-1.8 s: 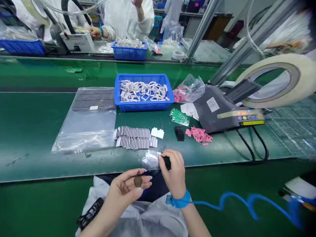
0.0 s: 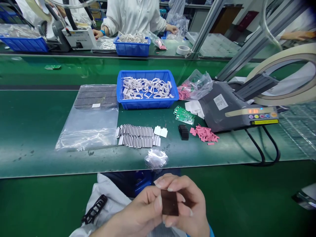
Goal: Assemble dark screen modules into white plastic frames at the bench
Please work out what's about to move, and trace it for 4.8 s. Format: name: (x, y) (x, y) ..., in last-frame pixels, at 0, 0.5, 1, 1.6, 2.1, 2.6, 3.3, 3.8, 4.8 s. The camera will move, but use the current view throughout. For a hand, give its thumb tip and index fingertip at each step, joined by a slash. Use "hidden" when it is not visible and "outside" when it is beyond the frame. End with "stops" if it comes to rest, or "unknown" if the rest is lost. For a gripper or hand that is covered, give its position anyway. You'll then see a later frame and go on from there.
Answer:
dark screen module: (170, 203) (169, 197) (170, 204) (172, 211) (154, 187) (145, 173) (155, 183) (160, 188) (168, 194)
clear protective film: hidden hidden hidden hidden (166, 196) (154, 156) (154, 155) (154, 156) (157, 156)
left hand: (162, 200)/(181, 204) (172, 215)/(179, 196) (177, 223)/(176, 193) (180, 231)/(180, 200) (162, 197)/(157, 177) (150, 182)/(149, 167) (146, 185)/(162, 172) (143, 182)/(168, 171) (156, 192)/(178, 185)
right hand: (174, 231)/(172, 192) (179, 194)/(181, 195) (178, 191)/(176, 198) (180, 197)/(179, 203) (177, 185)/(175, 192) (162, 160)/(157, 157) (162, 151)/(159, 154) (162, 152)/(159, 154) (168, 153)/(164, 154)

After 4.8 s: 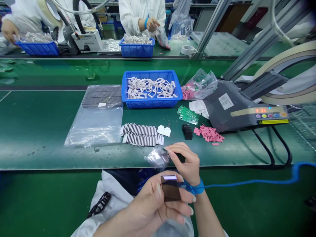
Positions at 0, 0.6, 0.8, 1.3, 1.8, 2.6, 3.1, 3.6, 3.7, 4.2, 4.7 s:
dark screen module: (170, 188) (182, 194) (184, 213) (202, 160) (209, 137) (211, 138) (206, 141) (213, 192) (210, 192) (181, 184) (177, 181)
white plastic frame: hidden hidden hidden hidden hidden hidden (175, 139) (194, 191) (192, 193) (178, 183) (175, 181)
left hand: (159, 185)/(181, 181) (178, 212)/(184, 170) (181, 223)/(187, 209) (175, 189)/(182, 185) (160, 90)/(158, 89) (160, 89)/(157, 88) (174, 137)/(172, 120) (189, 199)/(194, 177) (188, 200)/(192, 179) (178, 193)/(179, 172) (173, 190)/(177, 171)
right hand: (171, 151)/(167, 153) (199, 198)/(178, 176) (198, 225)/(177, 194) (189, 200)/(173, 187) (211, 141)/(209, 135) (214, 141)/(209, 135) (209, 145)/(208, 139) (220, 205)/(215, 182) (221, 207)/(214, 182) (193, 196)/(189, 177) (186, 190)/(183, 175)

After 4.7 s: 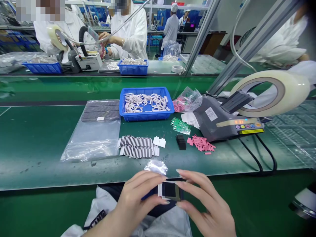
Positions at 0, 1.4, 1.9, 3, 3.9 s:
dark screen module: (171, 190) (140, 180) (140, 200) (150, 206) (156, 208)
white plastic frame: (169, 190) (140, 180) (140, 200) (150, 206) (156, 208)
white backing plate: hidden (162, 143) (161, 142) (164, 191) (163, 192)
left hand: (168, 200)/(169, 180) (133, 182)/(138, 168) (132, 200)/(144, 186) (142, 192)/(161, 192) (150, 201)/(163, 203)
right hand: (179, 199)/(176, 184) (166, 156)/(165, 146) (160, 143)/(160, 139) (169, 204)/(163, 182) (158, 201)/(153, 182)

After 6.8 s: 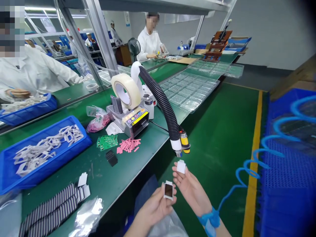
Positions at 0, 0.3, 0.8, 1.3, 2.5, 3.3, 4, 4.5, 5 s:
dark screen module: (169, 190) (161, 172) (189, 194) (170, 191) (145, 211) outside outside outside outside
white plastic frame: (169, 190) (161, 172) (189, 194) (170, 191) (145, 211) outside outside outside outside
white backing plate: (181, 167) (180, 173) (189, 169) (183, 172) (167, 184) (101, 236) outside outside outside
left hand: (166, 182)/(172, 187) (157, 165)/(165, 166) (184, 184)/(194, 192) (168, 183)/(174, 187) (140, 207)/(151, 202) outside outside outside outside
right hand: (184, 167)/(177, 163) (183, 173)/(176, 169) (190, 171)/(184, 166) (185, 173)/(178, 168) (169, 185)/(163, 177) outside/(98, 227) outside/(91, 235) outside/(96, 226) (95, 236)/(94, 229)

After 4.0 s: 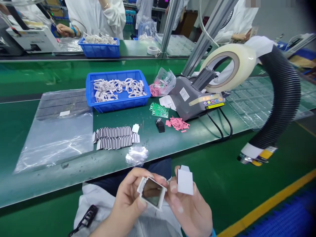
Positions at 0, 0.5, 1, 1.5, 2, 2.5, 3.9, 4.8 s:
white plastic frame: (152, 193) (152, 193) (151, 191) (152, 193) (153, 191) (154, 192) (142, 183) (154, 196)
white backing plate: (185, 180) (184, 181) (183, 180) (191, 189) (171, 196) (159, 192) (142, 182) (154, 196)
pink rubber strip: hidden hidden hidden hidden hidden hidden (180, 137) (163, 206)
left hand: (145, 202)/(151, 180) (146, 199)/(152, 177) (145, 197)/(150, 176) (147, 204)/(149, 180) (151, 209)/(150, 181) (154, 202)/(153, 177) (137, 180)/(144, 168) (147, 193)/(158, 181)
right hand: (191, 181)/(175, 174) (191, 181)/(174, 171) (189, 179)/(172, 172) (199, 189)/(182, 180) (179, 211)/(173, 199) (169, 201)/(160, 195) (183, 138)/(179, 137) (178, 199)/(165, 196)

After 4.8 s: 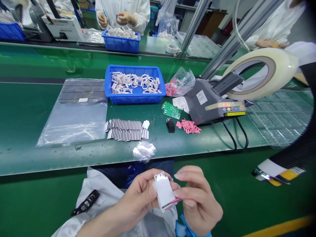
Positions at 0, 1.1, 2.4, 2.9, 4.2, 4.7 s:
dark screen module: hidden hidden hidden hidden (261, 193) (195, 180)
white plastic frame: (165, 192) (160, 189) (163, 201) (165, 194) (261, 193) (195, 180)
white backing plate: (165, 192) (160, 188) (163, 201) (164, 193) hidden hidden
pink rubber strip: (172, 203) (166, 199) (175, 206) (176, 194) hidden hidden
left hand: (158, 187)/(169, 178) (154, 190)/(161, 174) (160, 217)/(162, 185) (164, 225)/(174, 197) (261, 189)/(269, 193) (195, 176)/(196, 175)
right hand: (189, 200)/(174, 194) (166, 205)/(169, 198) (172, 209)/(179, 201) (174, 205)/(174, 188) (264, 230)/(236, 212) (234, 123)/(227, 122)

